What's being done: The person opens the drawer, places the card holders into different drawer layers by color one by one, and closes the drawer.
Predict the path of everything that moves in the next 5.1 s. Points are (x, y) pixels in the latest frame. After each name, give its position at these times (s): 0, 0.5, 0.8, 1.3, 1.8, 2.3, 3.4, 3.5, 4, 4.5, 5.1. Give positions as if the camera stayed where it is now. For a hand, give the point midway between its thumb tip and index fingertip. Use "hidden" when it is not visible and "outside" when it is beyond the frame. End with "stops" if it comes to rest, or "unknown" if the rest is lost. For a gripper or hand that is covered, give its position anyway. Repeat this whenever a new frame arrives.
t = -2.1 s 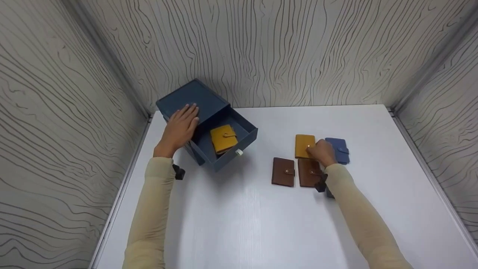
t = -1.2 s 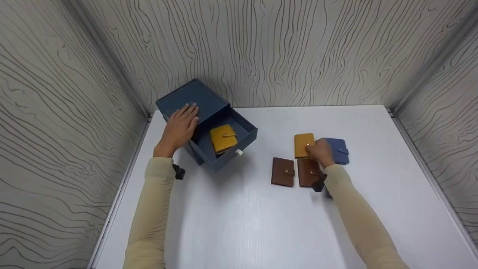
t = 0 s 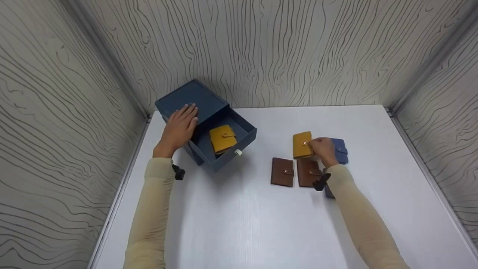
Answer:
yellow card holder: (302, 144) (303, 143) (303, 140) (301, 137) (294, 133) (292, 129) (288, 122) (287, 121) (283, 118) (278, 117) (273, 116)
right hand: (316, 150) (316, 148) (316, 145) (314, 141) (308, 137) (307, 133) (302, 124) (301, 123) (298, 120) (293, 118) (287, 117)

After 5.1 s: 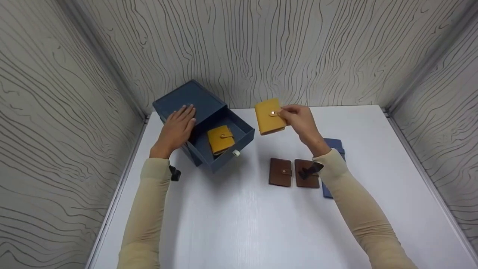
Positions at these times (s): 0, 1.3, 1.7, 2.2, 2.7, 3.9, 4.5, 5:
yellow card holder: (270, 117) (244, 120) (238, 122) (231, 124) (225, 125) (205, 129) stops
right hand: (285, 118) (257, 122) (251, 124) (243, 126) (236, 127) (235, 134) (239, 134) (245, 138)

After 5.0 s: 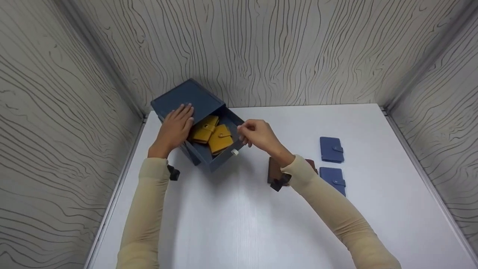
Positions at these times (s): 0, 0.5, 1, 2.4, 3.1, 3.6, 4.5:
blue drawer with white pull tab: (220, 138) (220, 138) (220, 138) (220, 137) (217, 133) (213, 130) (207, 125)
right hand: (243, 137) (247, 151) (243, 157) (237, 160) (233, 155) (230, 152) (222, 146)

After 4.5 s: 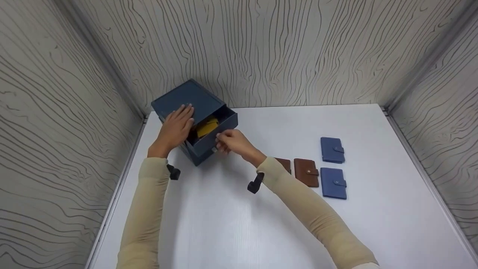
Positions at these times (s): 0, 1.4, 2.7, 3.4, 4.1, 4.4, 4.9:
right hand: (223, 146) (214, 137) (217, 136) (220, 147) (217, 150) stops

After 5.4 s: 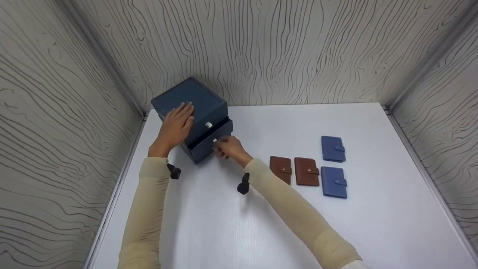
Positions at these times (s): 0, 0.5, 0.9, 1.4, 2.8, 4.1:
blue drawer with white pull tab: (211, 138) (213, 139) (214, 141) (215, 142) (221, 147) (224, 149)
right hand: (221, 152) (224, 154) (228, 157) (232, 161) (242, 169) (245, 175)

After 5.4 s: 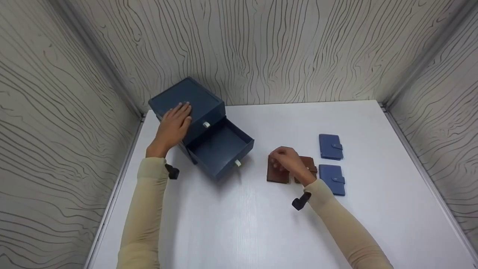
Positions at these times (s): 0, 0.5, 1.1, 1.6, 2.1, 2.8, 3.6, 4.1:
right hand: (277, 161) (290, 160) (297, 165) (293, 170) (291, 172) (290, 166) stops

